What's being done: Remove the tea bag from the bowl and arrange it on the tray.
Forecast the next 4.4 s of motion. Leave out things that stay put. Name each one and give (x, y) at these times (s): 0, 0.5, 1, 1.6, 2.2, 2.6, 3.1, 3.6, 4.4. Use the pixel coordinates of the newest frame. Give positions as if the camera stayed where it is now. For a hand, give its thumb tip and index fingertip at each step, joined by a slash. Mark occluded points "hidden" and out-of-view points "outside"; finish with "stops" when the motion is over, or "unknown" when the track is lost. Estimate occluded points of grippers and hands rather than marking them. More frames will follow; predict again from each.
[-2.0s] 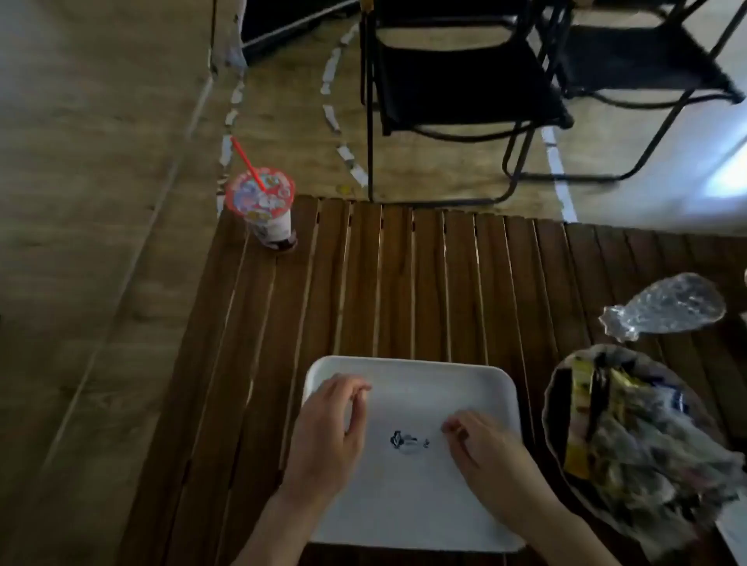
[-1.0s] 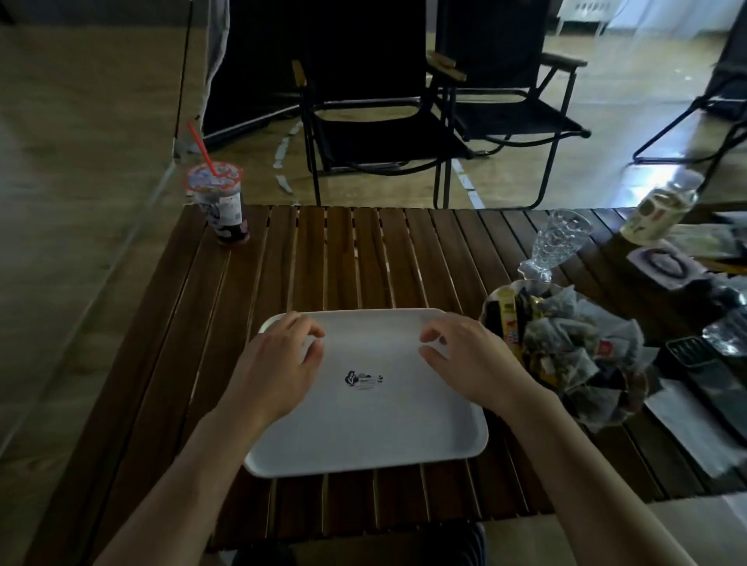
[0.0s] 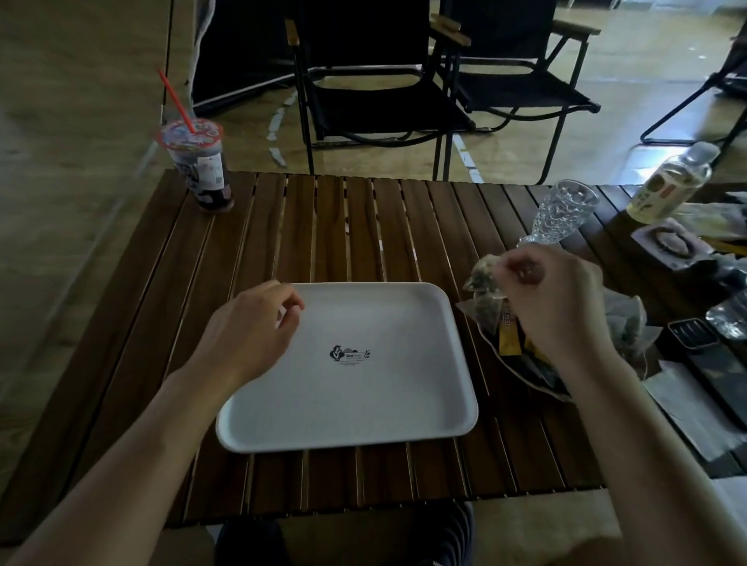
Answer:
pyramid tea bag with green herbs: (483, 277) (422, 302) (425, 303) (423, 303) (422, 304) (427, 306) (425, 306) (427, 299) (433, 300)
pyramid tea bag with dark green herbs: hidden hidden (483, 302) (391, 306) (386, 315) (388, 314) (387, 309) (411, 303) (414, 301)
left hand: (299, 303)/(302, 304) (298, 304)/(299, 301) (324, 299)/(328, 300) (331, 299)/(333, 295) (393, 328)/(375, 298) (374, 308)/(370, 300) (377, 308)/(361, 272) (404, 319)/(405, 293) (396, 325)/(404, 303)
right hand: (496, 264)/(499, 264) (435, 306)/(440, 296) (494, 304)/(487, 299) (395, 298)/(397, 296) (432, 307)/(440, 309) (448, 295)/(445, 290) (440, 303)/(446, 286) (434, 311)/(432, 288) (444, 308)/(438, 309)

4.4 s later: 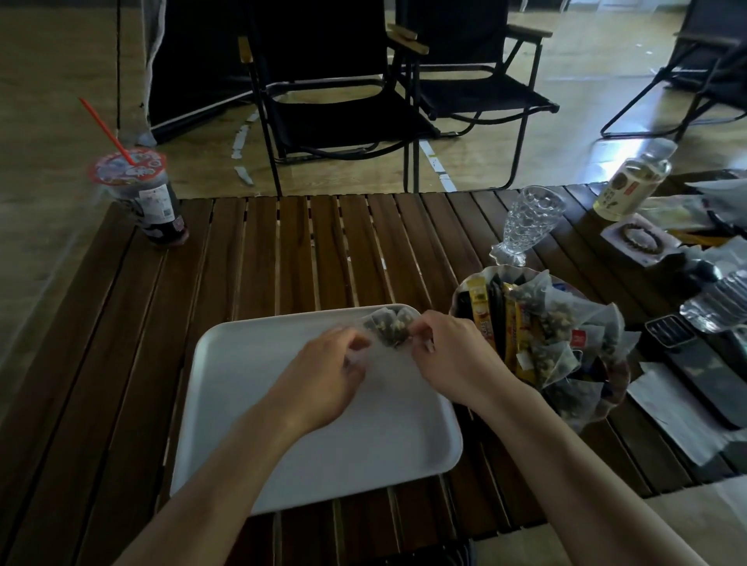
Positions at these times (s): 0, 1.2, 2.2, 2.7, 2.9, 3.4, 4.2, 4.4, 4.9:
pyramid tea bag with yellow-brown herbs: hidden (365, 375) (351, 368) (349, 357) (359, 346) (368, 333) stops
left hand: (367, 357)/(375, 331) (283, 354)/(289, 351) (343, 395)/(354, 359) (343, 391)/(353, 361) (351, 384)/(359, 341) (365, 379)/(373, 331) (334, 379)/(353, 361) (309, 381)/(327, 371) (301, 383)/(315, 375)
right hand: (417, 334)/(411, 334) (368, 367)/(367, 347) (424, 340)/(436, 326) (419, 347)/(425, 345) (417, 355)/(421, 342) (414, 359)/(422, 343) (416, 366)/(421, 362) (434, 347)/(432, 349) (579, 311)/(575, 303)

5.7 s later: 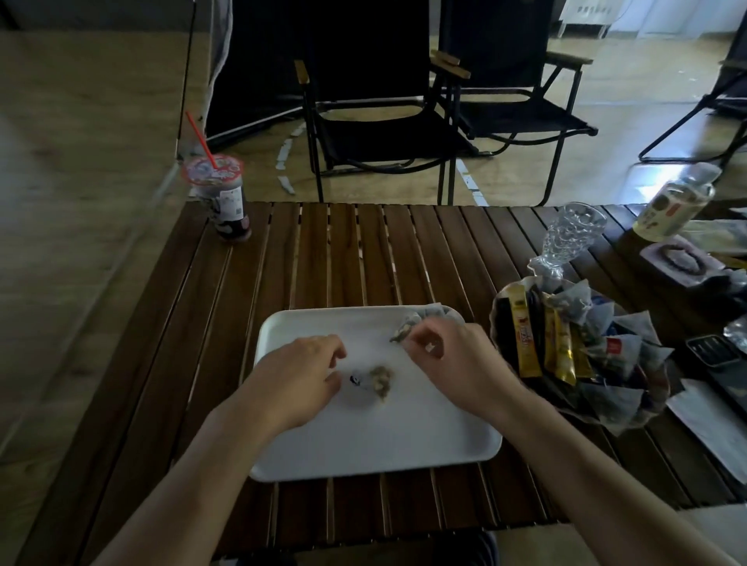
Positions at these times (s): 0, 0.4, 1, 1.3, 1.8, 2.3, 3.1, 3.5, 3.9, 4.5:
pyramid tea bag with pale herbs: (381, 380) (373, 380) (362, 337) (368, 331) (387, 322) stops
pyramid tea bag with dark leaves: hidden hidden hidden hidden hidden hidden hidden (575, 300) (566, 299) (417, 358)
left hand: (348, 367)/(352, 345) (370, 368)/(367, 362) (349, 328)/(341, 317) (372, 341)/(359, 332) (394, 341)/(384, 320) (403, 337)/(392, 323) (378, 347)/(371, 348) (380, 348)/(375, 352) (371, 348)/(367, 351) (346, 343)/(341, 346)
right hand: (405, 340)/(406, 341) (467, 328)/(465, 333) (468, 317)/(468, 322) (466, 321)/(465, 325) (462, 330)/(461, 332) (446, 344)/(443, 339) (497, 322)/(490, 328) (578, 312)/(588, 304) (574, 301)/(575, 302) (427, 350)/(428, 345)

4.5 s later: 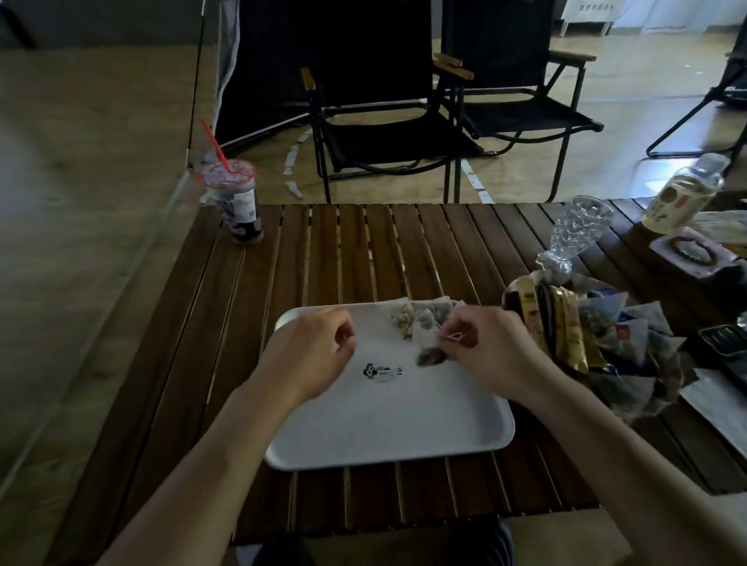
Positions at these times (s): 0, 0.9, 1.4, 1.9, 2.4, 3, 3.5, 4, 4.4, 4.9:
pyramid tea bag with dark leaves: (430, 349) (387, 358) (371, 348) (371, 331) (379, 320) (386, 320) stops
pyramid tea bag with red tag: (627, 338) (627, 338) (627, 338) (627, 338) (627, 338) (627, 338) (627, 338) (627, 338) (622, 333) (452, 362)
left hand: (360, 336)/(355, 338) (390, 346)/(387, 342) (368, 355)/(360, 310) (373, 340)/(363, 327) (380, 331)/(370, 315) (407, 332)/(381, 311) (383, 346)/(359, 315) (395, 355)/(385, 359) (397, 357)/(388, 362) (364, 350)/(358, 354)
right hand: (439, 341)/(440, 337) (475, 319)/(474, 324) (471, 321)/(470, 324) (470, 322)/(470, 326) (473, 323)/(473, 329) (471, 329)/(470, 335) (464, 334)/(463, 342) (523, 321)/(524, 336) (635, 327)/(619, 333) (456, 348)/(459, 353)

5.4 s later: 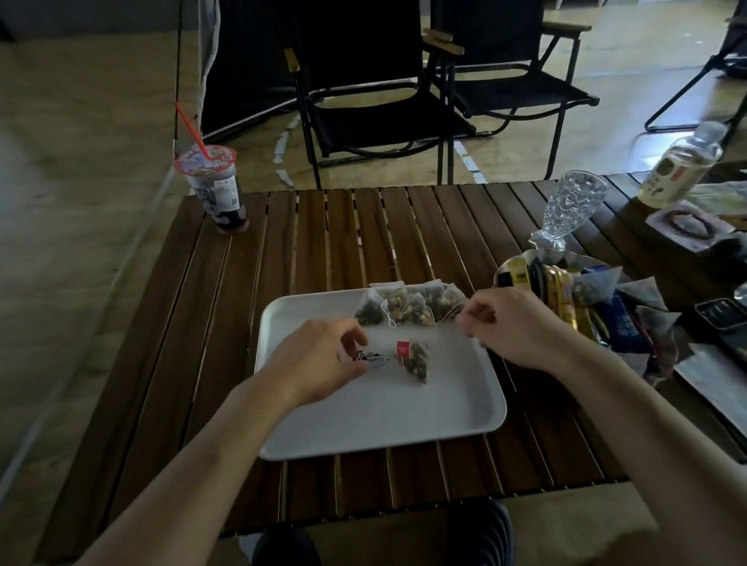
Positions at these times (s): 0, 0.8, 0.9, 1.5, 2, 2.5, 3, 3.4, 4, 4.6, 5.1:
pyramid tea bag with red tag: (413, 359) (317, 339) (315, 336) (321, 313) (352, 304) stops
pyramid tea bag with dark leaves: (595, 285) (595, 285) (595, 285) (595, 285) (595, 285) (595, 285) (595, 285) (595, 285) (591, 279) (581, 267) (402, 358)
left hand: (371, 361)/(369, 341) (312, 330)/(313, 330) (307, 328)/(309, 323) (328, 323)/(311, 308) (356, 317)/(349, 301) (366, 322)/(359, 303) (357, 328)/(353, 314) (351, 331)/(346, 324) (391, 351)/(391, 349) (381, 348)/(381, 336) (337, 338)/(335, 330)
right hand: (457, 315)/(460, 322) (454, 326)/(461, 332) (455, 327)/(461, 334) (457, 329)/(462, 335) (453, 326)/(457, 331) (447, 325)/(450, 320) (447, 327)/(450, 317) (445, 342)/(451, 341) (601, 277)/(604, 275) (598, 256)/(600, 260) (408, 349)/(416, 346)

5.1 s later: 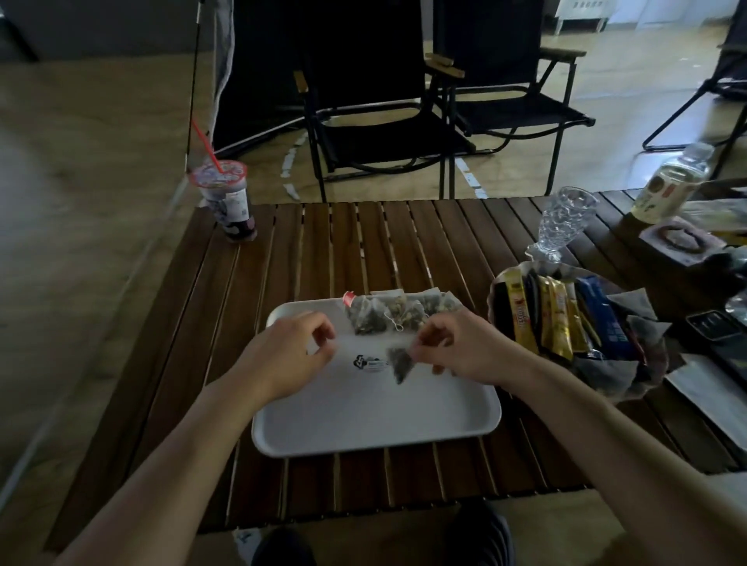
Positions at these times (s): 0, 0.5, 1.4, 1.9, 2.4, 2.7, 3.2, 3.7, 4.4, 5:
pyramid tea bag with dark leaves: (402, 362) (397, 365) (322, 363) (327, 336) (336, 318) stops
translucent pyramid tea bag: (634, 302) (634, 302) (634, 302) (634, 302) (634, 302) (634, 302) (634, 302) (634, 302) (634, 301) (579, 284)
left hand: (339, 341)/(338, 333) (373, 363)/(374, 336) (319, 367)/(310, 350) (317, 340)/(309, 338) (331, 329)/(321, 315) (338, 331)/(327, 316) (340, 330)/(324, 301) (380, 374)/(371, 376) (406, 368)/(399, 370) (388, 366)/(381, 368)
right hand: (406, 352)/(414, 350) (469, 317)/(469, 324) (456, 327)/(456, 333) (458, 331)/(459, 334) (457, 332)/(458, 336) (456, 335)/(457, 338) (450, 335)/(451, 337) (420, 346)/(424, 351) (638, 313)/(634, 298) (587, 279)/(583, 271)

